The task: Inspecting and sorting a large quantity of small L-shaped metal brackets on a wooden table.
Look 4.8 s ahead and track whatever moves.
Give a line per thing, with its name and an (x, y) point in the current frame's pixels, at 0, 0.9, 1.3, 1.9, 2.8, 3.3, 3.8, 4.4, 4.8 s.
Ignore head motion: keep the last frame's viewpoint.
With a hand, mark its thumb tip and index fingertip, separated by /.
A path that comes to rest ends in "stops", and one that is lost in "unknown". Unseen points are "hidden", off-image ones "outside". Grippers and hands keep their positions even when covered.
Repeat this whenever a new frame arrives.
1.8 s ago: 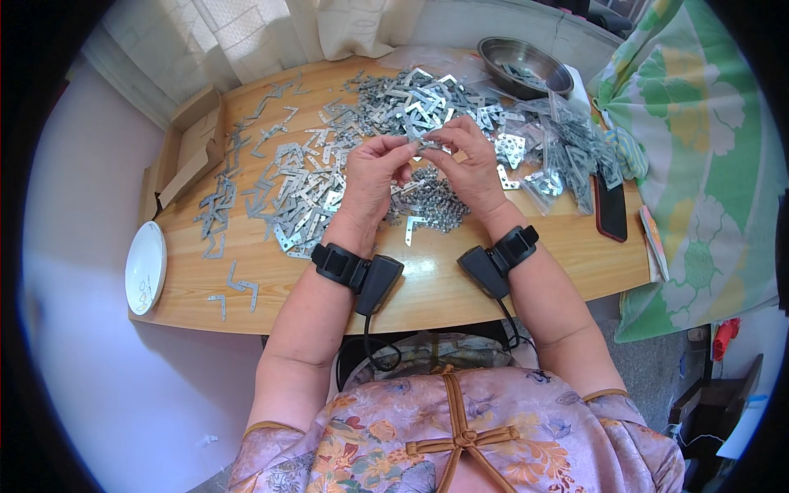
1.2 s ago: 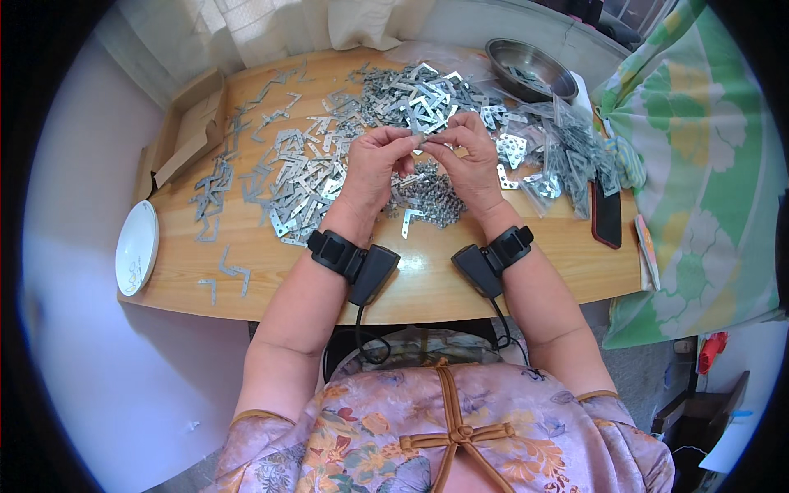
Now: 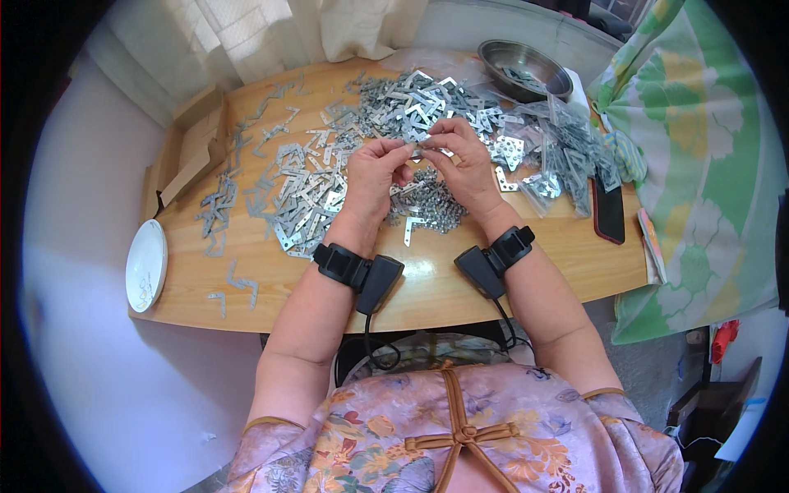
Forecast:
right hand: (428, 154)/(429, 145) (428, 155)/(435, 149) (429, 153)/(434, 149) (438, 139)/(437, 146) (435, 178)/(439, 172) (429, 179)/(432, 173) (422, 181)/(428, 175) (431, 153)/(431, 155) (433, 154)/(433, 149)

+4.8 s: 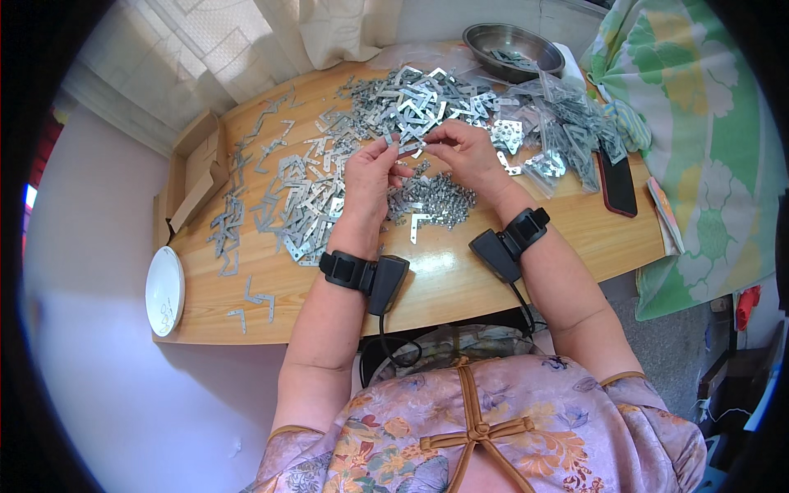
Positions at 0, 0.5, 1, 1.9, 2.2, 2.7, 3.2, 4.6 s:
L-shaped metal bracket: (398, 145) (403, 146) (404, 146) (406, 146) (403, 146) (408, 142) (417, 138) (427, 141)
right hand: (430, 148)/(429, 142) (427, 151)/(429, 143) (427, 152)/(429, 144) (426, 153)/(433, 148) (428, 152)/(430, 148) (426, 149)/(425, 140) (433, 137)/(434, 134) (434, 129)/(436, 143)

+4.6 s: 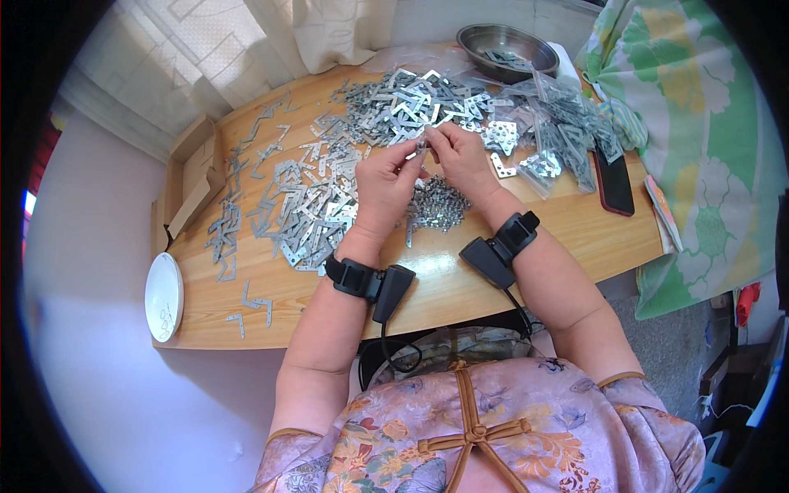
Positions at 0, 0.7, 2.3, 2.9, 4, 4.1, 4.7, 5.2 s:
L-shaped metal bracket: (422, 144) (415, 143) (413, 140) (414, 140) (416, 144) (415, 145) (436, 163) hidden
left hand: (420, 155)/(422, 141) (415, 151)/(418, 137) (413, 151)/(415, 132) (413, 151)/(415, 130) (406, 146)/(409, 144) (404, 147)/(408, 147) (397, 166)/(392, 164) (390, 199)/(383, 183)
right hand: (428, 132)/(430, 146) (425, 134)/(429, 151) (424, 133)/(422, 152) (421, 137)/(424, 155) (429, 130)/(426, 138) (430, 129)/(427, 136) (439, 141)/(441, 148) (425, 150)/(423, 149)

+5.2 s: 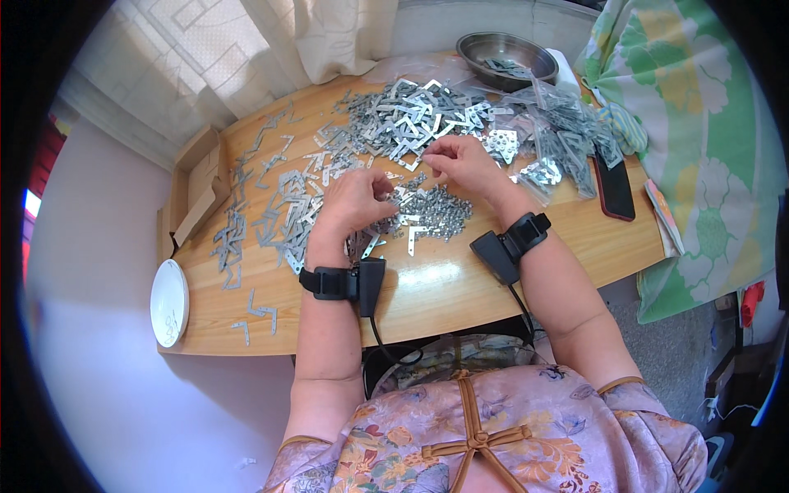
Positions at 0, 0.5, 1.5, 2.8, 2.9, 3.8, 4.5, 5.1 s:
L-shaped metal bracket: hidden (380, 209) (390, 189) (403, 160) (402, 160) (403, 160) (410, 157) (416, 153)
left hand: (392, 208)/(385, 193) (372, 224)/(379, 192) (382, 201)/(378, 192) (396, 154)/(406, 159) (396, 154)/(405, 158) (397, 154)/(403, 153) (403, 155)/(406, 151) (408, 157)/(412, 149)
right hand: (426, 160)/(424, 159) (427, 206)/(427, 186) (418, 178)/(415, 176) (426, 155)/(423, 150) (427, 155)/(423, 150) (421, 160)/(421, 155) (422, 157)/(421, 152) (427, 149)/(427, 150)

